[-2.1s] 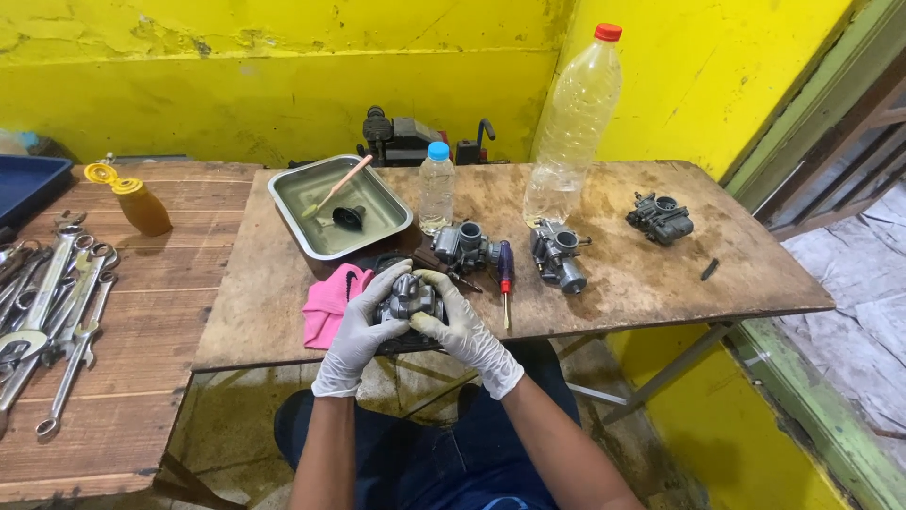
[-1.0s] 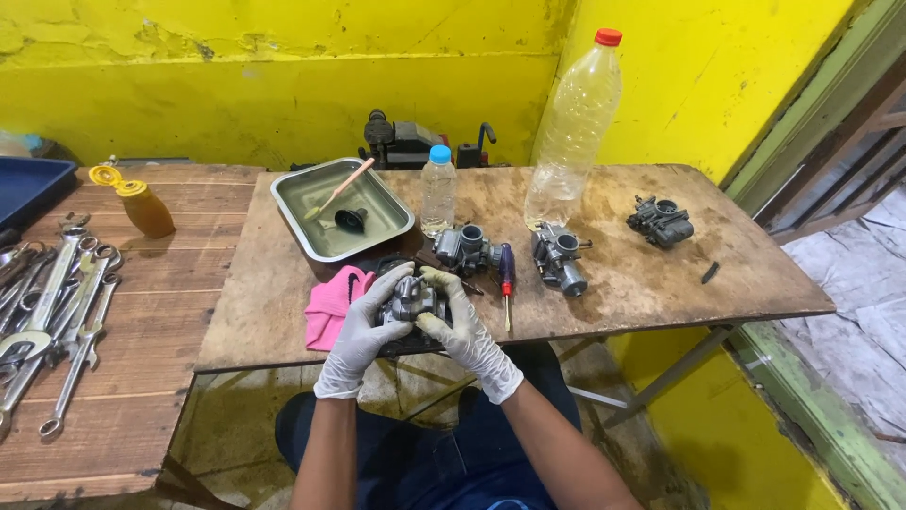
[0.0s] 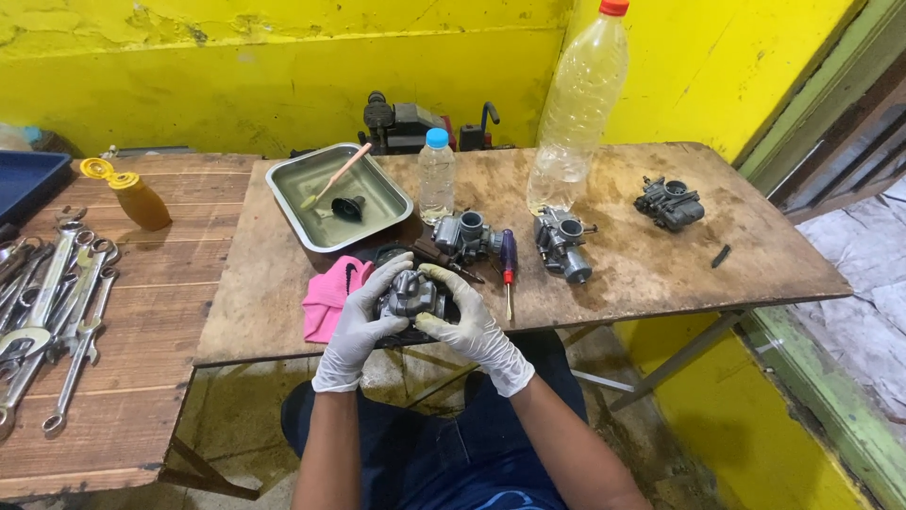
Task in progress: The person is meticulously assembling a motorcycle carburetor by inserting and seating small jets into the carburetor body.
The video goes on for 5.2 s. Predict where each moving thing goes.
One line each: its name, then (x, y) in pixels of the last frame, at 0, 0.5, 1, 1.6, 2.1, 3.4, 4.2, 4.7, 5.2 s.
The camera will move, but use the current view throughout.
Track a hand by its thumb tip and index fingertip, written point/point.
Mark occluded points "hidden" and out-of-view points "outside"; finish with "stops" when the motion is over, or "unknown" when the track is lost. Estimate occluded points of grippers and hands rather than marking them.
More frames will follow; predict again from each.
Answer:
left hand: (418, 323)/(414, 264) (419, 323)/(414, 264) (421, 322)/(410, 267) (425, 315)/(397, 267) stops
right hand: (415, 324)/(422, 266) (413, 312)/(421, 270) (421, 310)/(439, 307) (427, 295)/(433, 295) (429, 295)/(436, 295) (463, 284)/(465, 278) (441, 277)/(445, 256) (439, 282)/(446, 251) (438, 277)/(458, 211)

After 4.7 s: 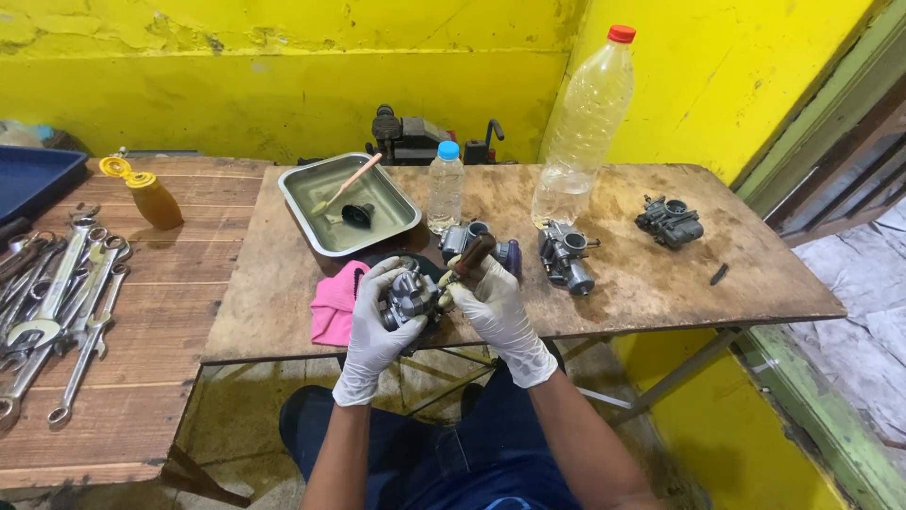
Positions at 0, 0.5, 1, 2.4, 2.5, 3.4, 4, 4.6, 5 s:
brown-handled screwdriver: (467, 259) (454, 252) (428, 262) (441, 259) (442, 254) (453, 282) (451, 271) hidden hidden
right hand: (447, 289)/(454, 259) (446, 283)/(468, 220) (428, 266)/(419, 242) (420, 268)/(425, 239) (430, 254)/(425, 227) (459, 290)/(459, 287) (432, 299)/(439, 299) stops

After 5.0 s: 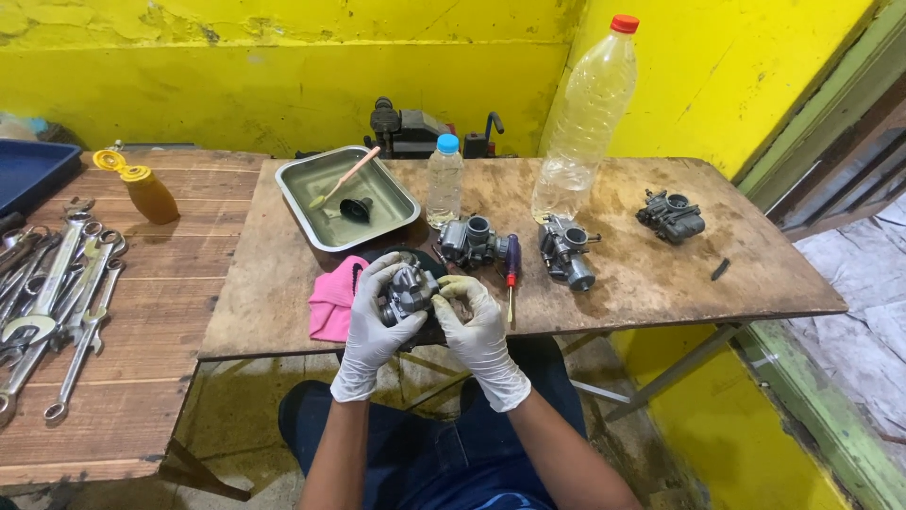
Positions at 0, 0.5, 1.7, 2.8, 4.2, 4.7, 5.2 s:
left hand: (430, 316)/(405, 266) (436, 329)/(402, 261) (413, 304)/(390, 267) (399, 305)/(388, 278) (402, 299)/(389, 275) stops
right hand: (433, 296)/(442, 294) (439, 289)/(440, 288) (415, 334)/(436, 267) (434, 321)/(420, 259) (433, 337)/(415, 302) (417, 299)/(438, 279) (417, 300)/(433, 303)

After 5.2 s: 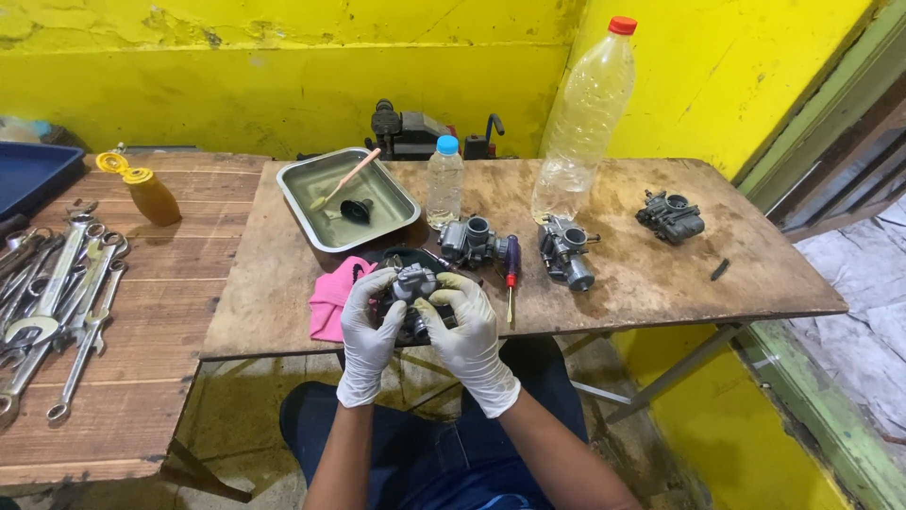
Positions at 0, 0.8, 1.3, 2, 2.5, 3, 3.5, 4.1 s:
right hand: (417, 300)/(433, 302) (423, 291)/(431, 254) (417, 304)/(411, 265) (422, 298)/(413, 269) (425, 310)/(442, 310) (417, 299)/(430, 309) stops

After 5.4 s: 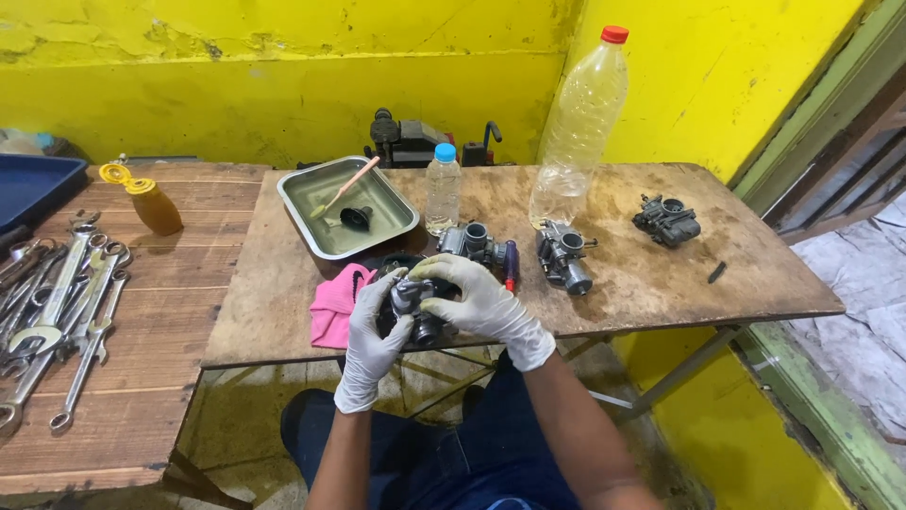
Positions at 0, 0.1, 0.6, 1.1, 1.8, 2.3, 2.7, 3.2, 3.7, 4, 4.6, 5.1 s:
left hand: (414, 320)/(402, 272) (418, 324)/(401, 272) (420, 326)/(390, 262) (422, 325)/(401, 268) (409, 315)/(387, 261) (398, 310)/(386, 266) (399, 309)/(394, 266) stops
right hand: (417, 308)/(412, 277) (421, 306)/(410, 274) (419, 300)/(405, 269) (420, 308)/(407, 269) (422, 341)/(431, 273) (405, 356)/(441, 285) (432, 293)/(438, 278) (432, 297)/(435, 290) stops

